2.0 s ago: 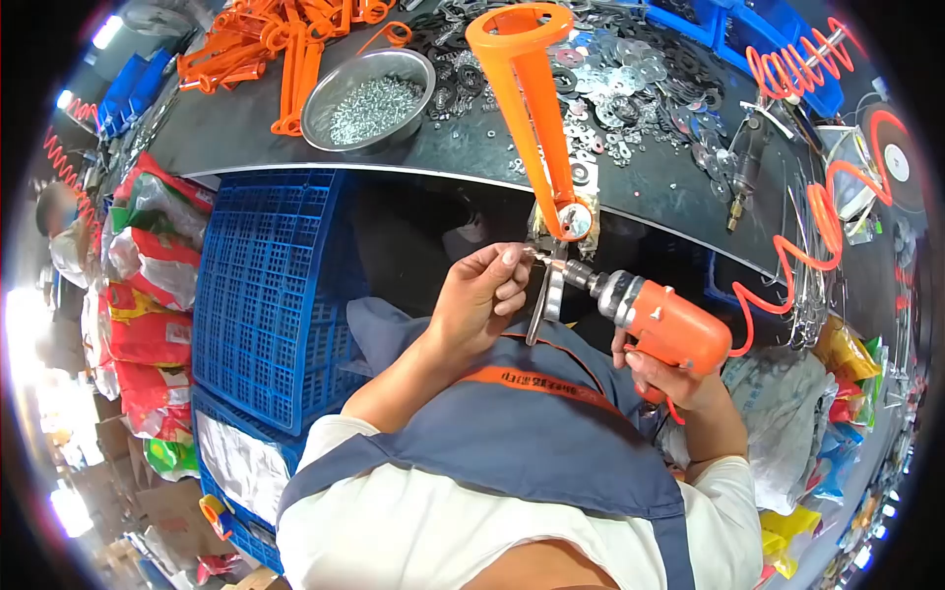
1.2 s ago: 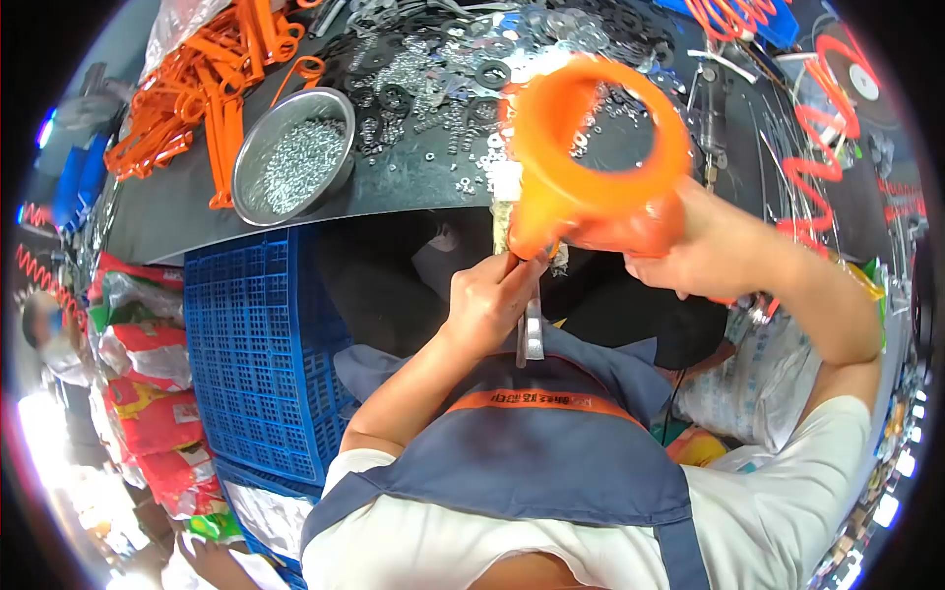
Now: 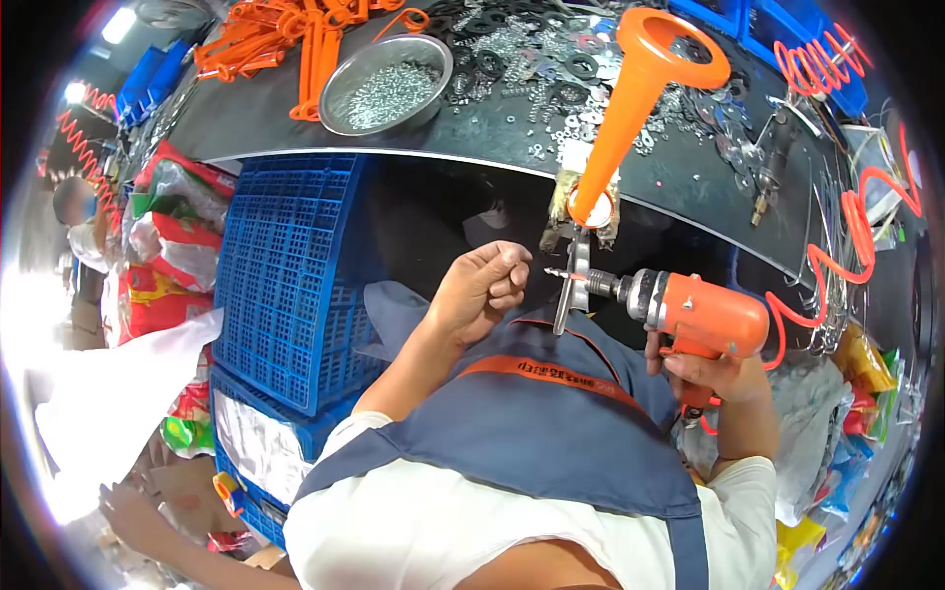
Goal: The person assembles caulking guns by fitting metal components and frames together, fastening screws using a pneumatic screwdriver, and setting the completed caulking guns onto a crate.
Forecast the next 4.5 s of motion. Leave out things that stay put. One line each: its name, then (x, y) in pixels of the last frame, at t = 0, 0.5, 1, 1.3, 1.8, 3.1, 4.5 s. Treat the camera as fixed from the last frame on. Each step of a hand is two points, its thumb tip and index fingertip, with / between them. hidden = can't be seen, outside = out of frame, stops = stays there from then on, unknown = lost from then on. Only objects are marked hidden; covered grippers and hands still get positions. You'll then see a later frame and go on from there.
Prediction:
orange pneumatic screwdriver: (706, 314) (701, 315) (690, 312) (687, 312) (691, 321) (833, 245) (801, 227)
orange caulking gun: (613, 147) (613, 147) (613, 147) (613, 147) (613, 147) (613, 147) (579, 138)
left hand: (510, 248)/(523, 257) (530, 258)/(539, 255) (519, 258)/(536, 252) (521, 256)/(542, 266) (531, 246)/(555, 271) (432, 97)/(401, 70) (565, 172)/(601, 163)
right hand: (670, 363)/(659, 318) (663, 359)/(656, 321) (651, 357)/(642, 319) (646, 363)/(639, 313) (653, 361)/(646, 327) (816, 280)/(816, 241) (609, 166)/(622, 155)

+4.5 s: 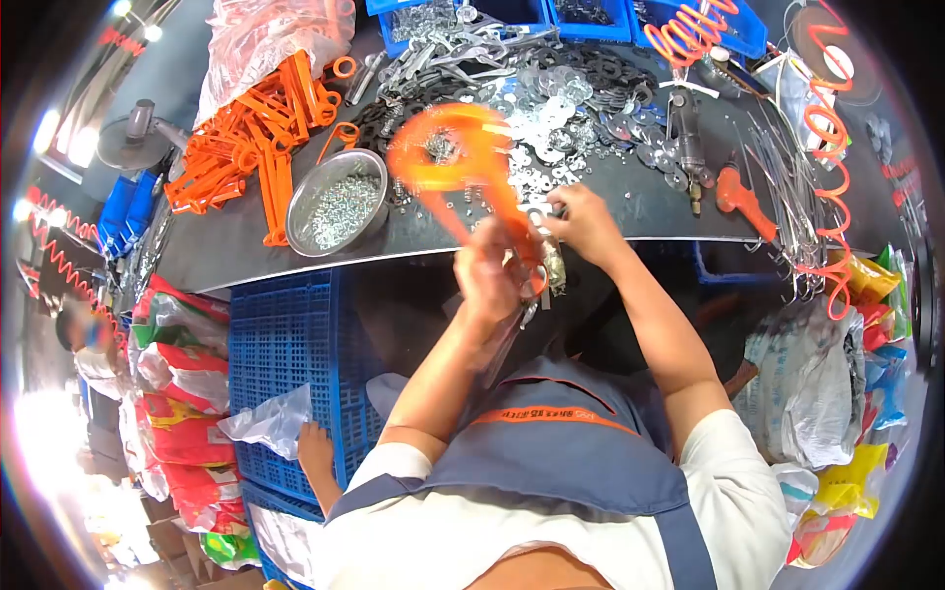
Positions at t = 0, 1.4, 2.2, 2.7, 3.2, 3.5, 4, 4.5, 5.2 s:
black pneumatic driver: (687, 140) (682, 138) (599, 108) (623, 107) (605, 117) (632, 102) outside outside (688, 149)
orange caulking gun: (490, 214) (525, 204) (519, 191) (513, 190) (513, 194) (513, 192) (504, 193) (504, 192) (363, 276)
left hand: (487, 247)/(523, 224) (516, 230)/(531, 197) (513, 231)/(526, 198) (513, 225)/(535, 201) (515, 219)/(535, 203) (513, 218)/(531, 199) (517, 223)/(533, 198) (512, 218)/(536, 206) (357, 244)/(376, 226)
right hand: (542, 219)/(551, 204) (679, 150)/(679, 148) (579, 126)/(583, 117) (595, 116)/(598, 103) (580, 136)/(588, 128) (602, 111)/(613, 92) outside outside (564, 278)/(565, 208)

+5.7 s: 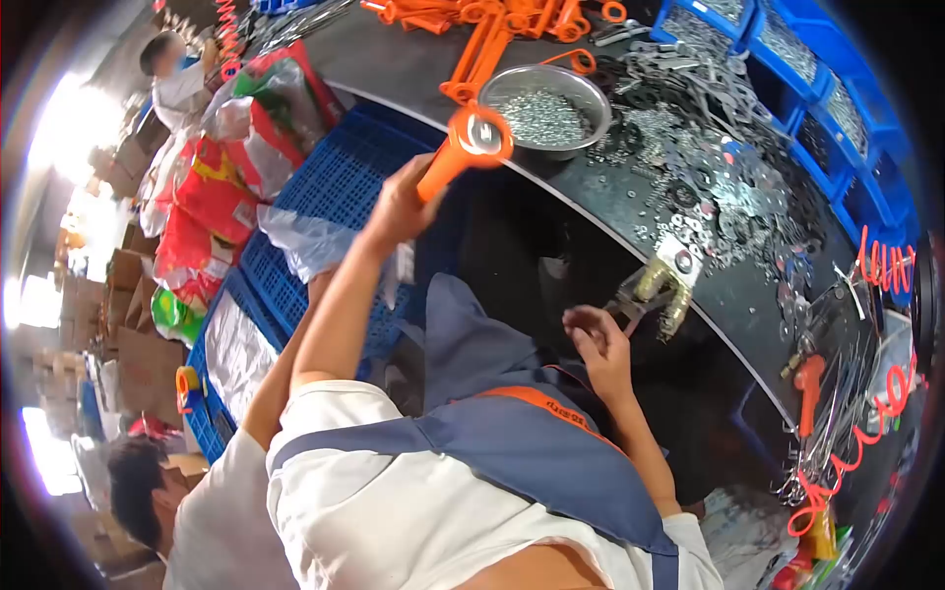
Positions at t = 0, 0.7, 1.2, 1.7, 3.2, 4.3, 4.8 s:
orange caulking gun: (440, 174) (312, 264) (308, 264) (298, 263) hidden hidden hidden
silver caulking gun handle: hidden hidden hidden (707, 49) (540, 302) (549, 311) (539, 316)
left hand: (440, 186)/(444, 161) (299, 222)/(299, 219) (695, 111)/(698, 95) (715, 53)/(709, 48) (562, 300)/(569, 269) (569, 303)/(577, 280) (559, 313)/(566, 291)
right hand: (575, 332)/(574, 311) (565, 351)/(565, 339) (618, 364)/(615, 354) (660, 386)/(656, 377) (675, 211)/(681, 188) (597, 161)/(597, 150) (664, 189)/(654, 156)

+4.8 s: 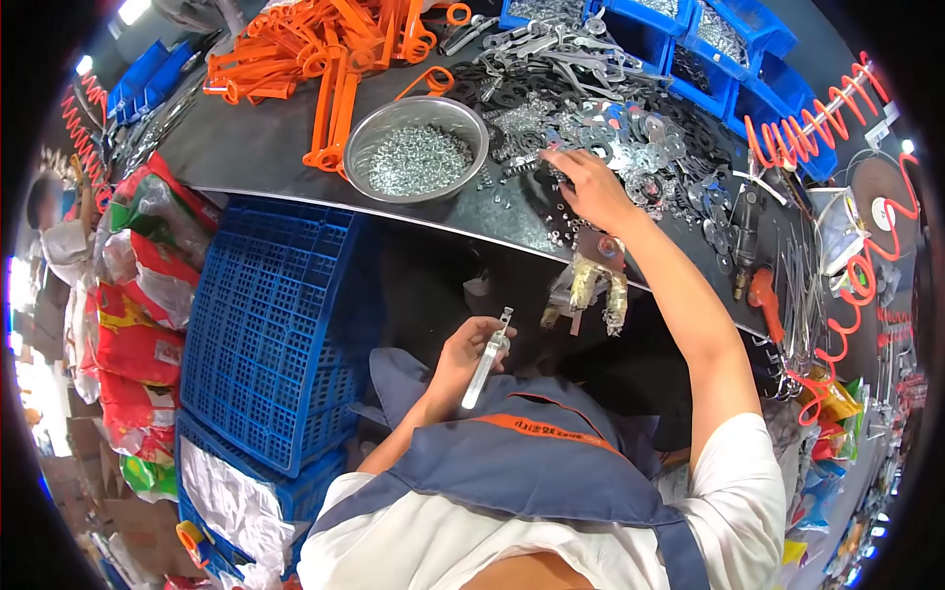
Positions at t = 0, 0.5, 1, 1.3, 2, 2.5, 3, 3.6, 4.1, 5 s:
left hand: (504, 350)/(502, 326) (511, 334)/(511, 312) (516, 336)/(515, 316) (514, 334)/(514, 313) (516, 336)/(517, 318) stops
right hand: (563, 185)/(543, 157) (542, 169)/(532, 153) (573, 165)/(562, 145) (591, 167)/(585, 158) (598, 168)/(581, 153) (631, 189)/(620, 169) (676, 206)/(676, 193) (675, 210)/(676, 198) (694, 225)/(696, 217) (679, 177)/(679, 175)

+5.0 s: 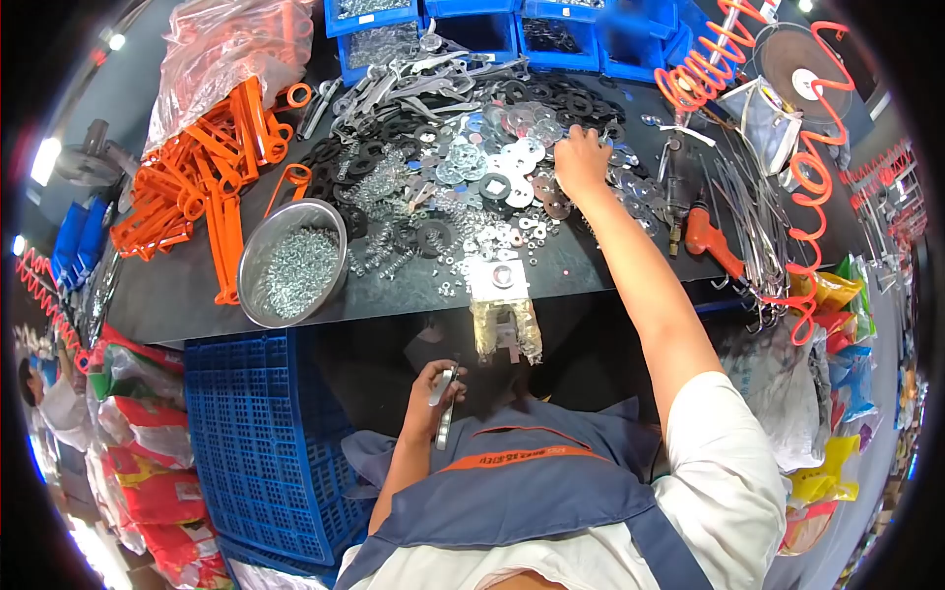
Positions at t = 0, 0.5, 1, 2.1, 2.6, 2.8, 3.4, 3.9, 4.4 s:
silver caulking gun handle: (446, 409) (449, 408) (445, 411) (488, 398) (452, 398) (423, 408) (453, 407) (458, 419) (463, 427)
small metal spring: hidden hidden (605, 176) (489, 365) (456, 373) (421, 374) (444, 374) hidden hidden
small flat metal plate: hidden hidden hidden hidden hidden (589, 205) (522, 327) (458, 397) (462, 404)
left hand: (459, 383)/(454, 365) (463, 384)/(459, 366) (458, 385)/(453, 368) (485, 381)/(471, 358) (445, 380)/(439, 368) (415, 380)/(413, 366) (438, 373)/(435, 364) (446, 381)/(442, 376) (453, 385)/(448, 377)
right hand: (562, 159)/(563, 157) (603, 171)/(609, 176) (596, 182)/(594, 175) (499, 368)/(496, 364) (473, 370)/(472, 358) (579, 208)/(579, 204) (523, 328)/(523, 322) (475, 398)/(467, 395) (475, 404)/(467, 396)

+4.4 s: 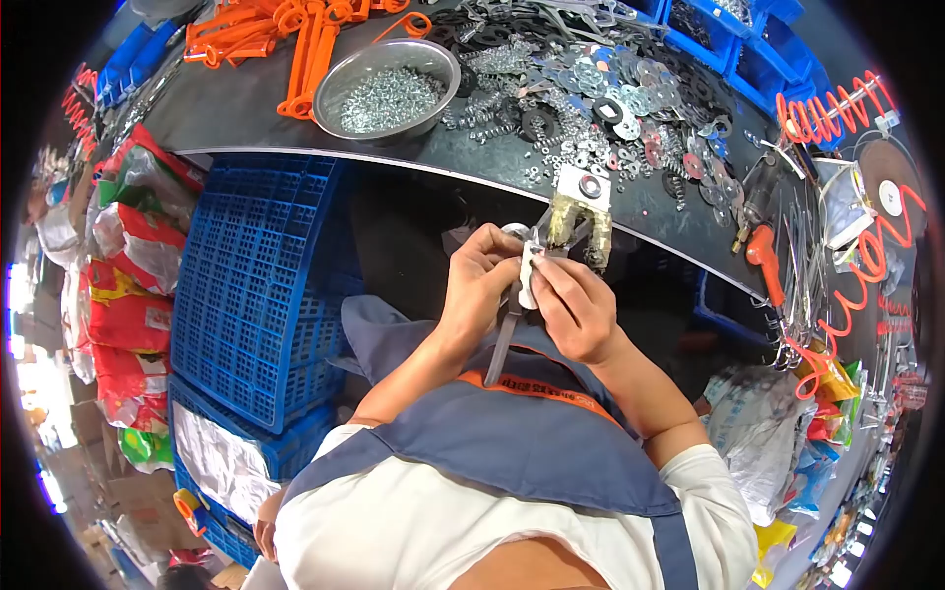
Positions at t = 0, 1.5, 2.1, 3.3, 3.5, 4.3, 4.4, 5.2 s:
silver caulking gun handle: (512, 307) (543, 274) (473, 256) (520, 279) (518, 308) (529, 265) (543, 266) (567, 284)
hooked metal plunger rod: hidden (720, 332) (559, 263) hidden hidden (624, 314) (631, 315) (649, 330)
small flat metal plate: (529, 277) (555, 225) (479, 208) hidden hidden hidden hidden hidden
left hand: (521, 258)/(519, 248) (563, 253)/(549, 194) (489, 227)/(465, 181) (500, 310)/(497, 221) (548, 356)/(581, 272) (598, 265)/(599, 231) (612, 270)/(609, 239) (622, 301)/(624, 286)
right hand: (540, 284)/(539, 269) (736, 310)/(729, 306) (622, 325)/(602, 293) (629, 308)/(588, 261) (646, 294)/(587, 272) (654, 214)/(651, 203) (644, 256)/(655, 237) (640, 282)/(631, 261)

